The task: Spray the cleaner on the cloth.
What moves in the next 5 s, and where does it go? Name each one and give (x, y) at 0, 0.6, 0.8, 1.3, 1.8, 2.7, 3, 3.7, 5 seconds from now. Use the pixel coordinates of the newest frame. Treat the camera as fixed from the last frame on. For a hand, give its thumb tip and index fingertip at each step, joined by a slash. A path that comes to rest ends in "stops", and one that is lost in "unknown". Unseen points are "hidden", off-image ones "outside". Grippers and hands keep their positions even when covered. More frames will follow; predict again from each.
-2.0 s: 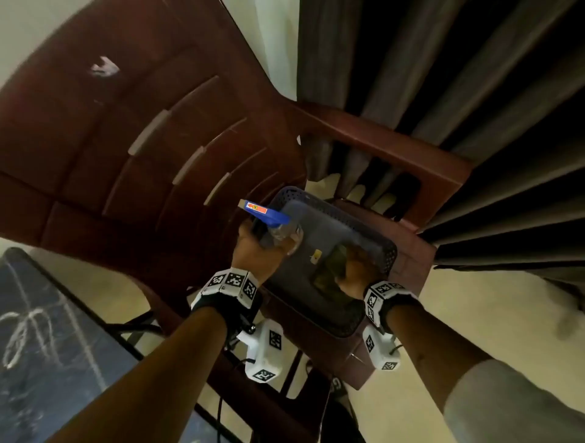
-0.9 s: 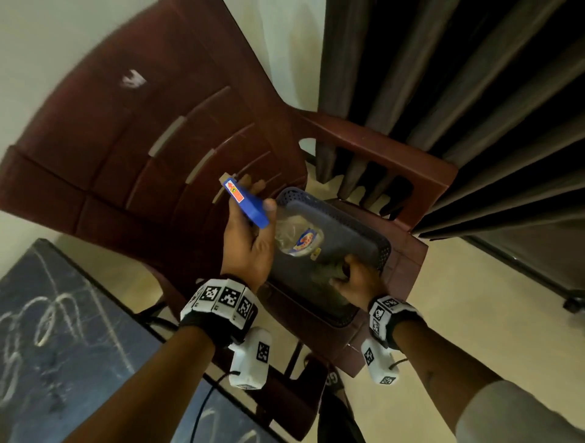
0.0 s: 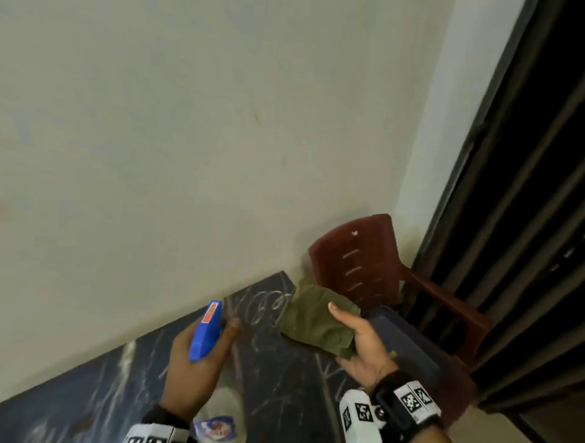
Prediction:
clear spray bottle with blue nozzle: (218, 388) outside outside outside outside outside outside outside outside
olive green cloth: (316, 318) (137, 376) (109, 370) (118, 349) (126, 340) (114, 335) (115, 332) (118, 336) (124, 333)
left hand: (245, 321)/(227, 348) outside (46, 437)/(51, 436) (49, 389)/(56, 411) (91, 380)/(94, 406) (87, 377)/(93, 410) (98, 379)/(92, 423) (114, 388)/(111, 413) (105, 387)/(97, 424)
right hand: (328, 309)/(313, 301) (141, 370)/(143, 354) (111, 365)/(114, 350) (116, 342)/(122, 331) (126, 331)/(124, 324) (123, 326)/(108, 327) (125, 325)/(112, 323) (127, 326)/(113, 328) (133, 321)/(120, 319)

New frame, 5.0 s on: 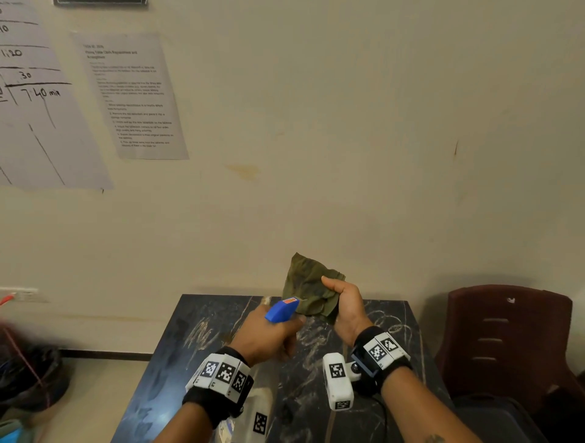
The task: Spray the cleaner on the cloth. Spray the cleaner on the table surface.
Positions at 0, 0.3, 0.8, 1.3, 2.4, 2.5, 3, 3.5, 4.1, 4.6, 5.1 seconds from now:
clear spray bottle with blue nozzle: (263, 373) (262, 381) (233, 416) outside (160, 425) (162, 426) (219, 414) (286, 411) (314, 424) outside outside
olive green cloth: (313, 287) (318, 290) (338, 330) (323, 355) (313, 363) (313, 362) (349, 372) (401, 397) (436, 425) (445, 440) (386, 430)
left hand: (302, 317)/(294, 338) (300, 324)/(293, 333) (258, 357)/(257, 369) (213, 393)/(214, 411) (176, 358)/(175, 379) (185, 359)/(185, 377) (254, 357)/(244, 381) (326, 360)/(312, 385) (360, 374)/(349, 395) outside outside
right hand: (323, 281)/(312, 276) (330, 285)/(318, 279) (351, 326)/(339, 319) (328, 352)/(324, 341) (314, 370)/(322, 345) (314, 369)/(322, 345) (350, 379)/(359, 354) (402, 405)/(412, 382) (437, 430)/(448, 407) outside/(456, 423) (388, 437)/(397, 410)

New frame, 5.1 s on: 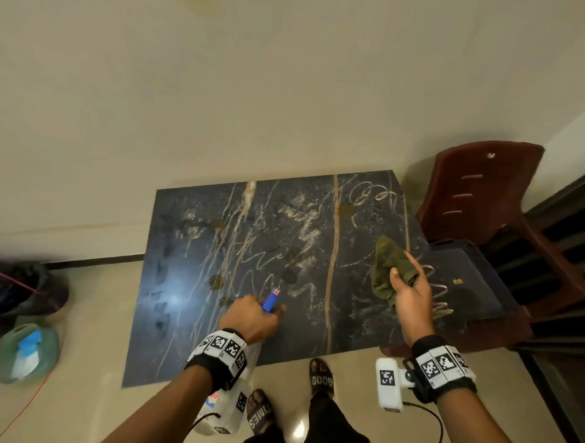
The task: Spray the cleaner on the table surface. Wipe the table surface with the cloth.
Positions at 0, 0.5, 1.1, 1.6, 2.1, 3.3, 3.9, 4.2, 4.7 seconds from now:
clear spray bottle with blue nozzle: (251, 351) (157, 394) (192, 390) (233, 344) (281, 293) (383, 266) (402, 288) (400, 297) (402, 298)
olive green cloth: (390, 269) (311, 257) (299, 258) (352, 270) (397, 289) (415, 290) (418, 308) (444, 303) (454, 302)
left hand: (282, 305)/(265, 319) (174, 331)/(168, 361) (221, 337)/(207, 357) (264, 290)/(251, 309) (322, 246)/(300, 262) (389, 226)/(385, 243) (418, 251)/(409, 268) (415, 258)/(408, 276) (417, 260)/(409, 277)
right hand: (393, 273)/(400, 252) (313, 262)/(317, 240) (302, 261)/(303, 238) (354, 274)/(362, 253) (400, 295)/(409, 275) (408, 319)/(409, 285) (416, 344)/(412, 309) (439, 333)/(439, 301) (450, 328)/(449, 295)

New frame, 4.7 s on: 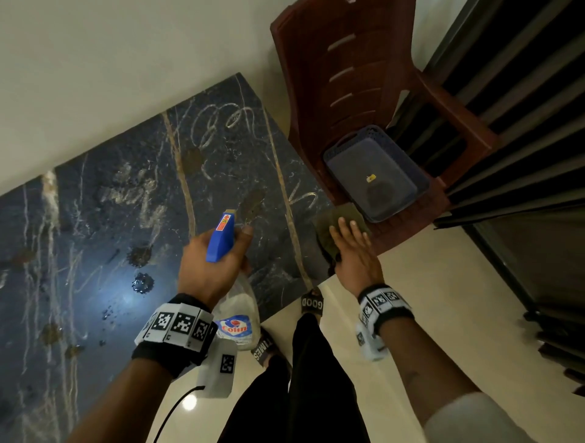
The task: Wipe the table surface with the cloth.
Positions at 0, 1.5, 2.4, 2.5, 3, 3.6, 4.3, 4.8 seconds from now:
clear spray bottle with blue nozzle: (234, 290) (228, 261) (205, 256) (199, 258) (174, 262) (162, 228) (181, 215) (175, 197)
olive green cloth: (339, 230) (315, 203) (280, 210) (305, 196) (287, 204) (274, 184) (287, 176) (275, 171)
left hand: (244, 227)/(243, 252) (229, 203)/(232, 227) (197, 194)/(206, 221) (193, 195)/(201, 223) (171, 196)/(178, 224) (156, 167)/(165, 194) (178, 156)/(183, 184) (171, 141)/(176, 164)
right hand: (341, 262)/(333, 225) (320, 235)/(309, 200) (297, 237)/(277, 208) (309, 223)/(299, 191) (296, 234)/(285, 201) (281, 211)/(270, 181) (286, 201)/(281, 170) (278, 196)/(269, 167)

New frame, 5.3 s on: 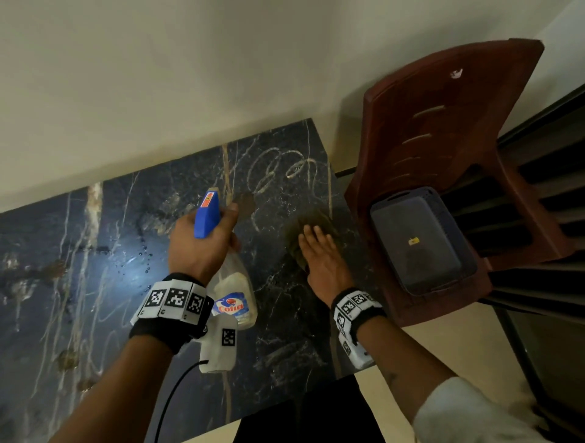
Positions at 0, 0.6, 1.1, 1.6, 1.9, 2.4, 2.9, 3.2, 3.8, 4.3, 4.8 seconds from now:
clear spray bottle with blue nozzle: (229, 268) (221, 256) (231, 249) (228, 248) (230, 240) (229, 235) (227, 230) (235, 233) (232, 227) (232, 235) (220, 238)
olive green cloth: (310, 234) (319, 220) (328, 203) (331, 190) (302, 195) (315, 178) (320, 163) (300, 169) (313, 146) (301, 136) (286, 133)
left hand: (230, 204)/(232, 230) (222, 190)/(226, 216) (233, 186)/(236, 215) (228, 185)/(233, 213) (229, 177)/(234, 203) (235, 176)/(237, 203) (227, 172)/(229, 197) (235, 176)/(238, 203) (228, 172)/(234, 197) (228, 183)/(233, 204) (215, 189)/(220, 207)
right hand: (313, 263)/(304, 230) (331, 244)/(317, 214) (334, 232)/(323, 198) (330, 218)/(329, 186) (310, 219)/(298, 190) (327, 205)/(313, 174) (315, 185)/(317, 158) (317, 189)/(296, 165) (304, 167)/(309, 140) (289, 159)/(292, 133) (267, 155)/(279, 131)

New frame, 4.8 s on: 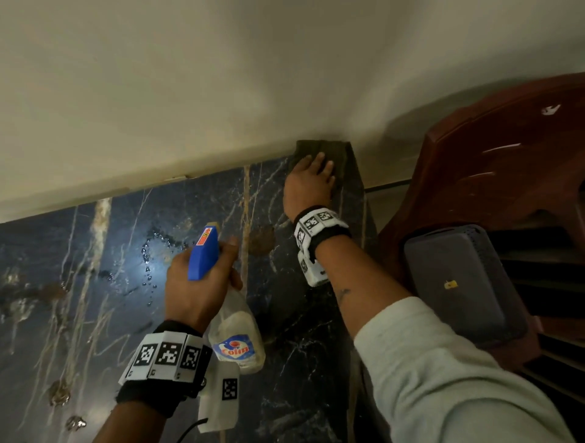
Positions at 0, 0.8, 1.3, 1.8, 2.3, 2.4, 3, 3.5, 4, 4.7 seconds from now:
clear spray bottle with blue nozzle: (229, 304) (167, 336) (149, 345) (156, 328) (163, 327) (162, 327) (170, 331) (163, 338) (153, 358) (150, 380)
olive green cloth: (320, 161) (290, 170) (256, 173) (266, 183) (297, 194) (292, 200) (289, 208) (301, 222) (282, 232) (289, 247)
left hand: (230, 239)/(234, 262) (167, 260)/(176, 294) (153, 271)/(162, 302) (161, 258)/(167, 293) (169, 256)/(175, 286) (168, 256)/(174, 287) (177, 259)/(181, 288) (170, 265)/(176, 297) (159, 281)/(166, 312) (152, 302)/(159, 334)
right hand: (295, 185)/(312, 157) (272, 195)/(283, 166) (251, 202)/(253, 171) (281, 212)/(264, 182) (288, 220)/(293, 189) (275, 227)/(287, 196) (292, 238)/(288, 205) (286, 248)/(295, 215) (270, 258)/(277, 230) (294, 275)/(288, 242)

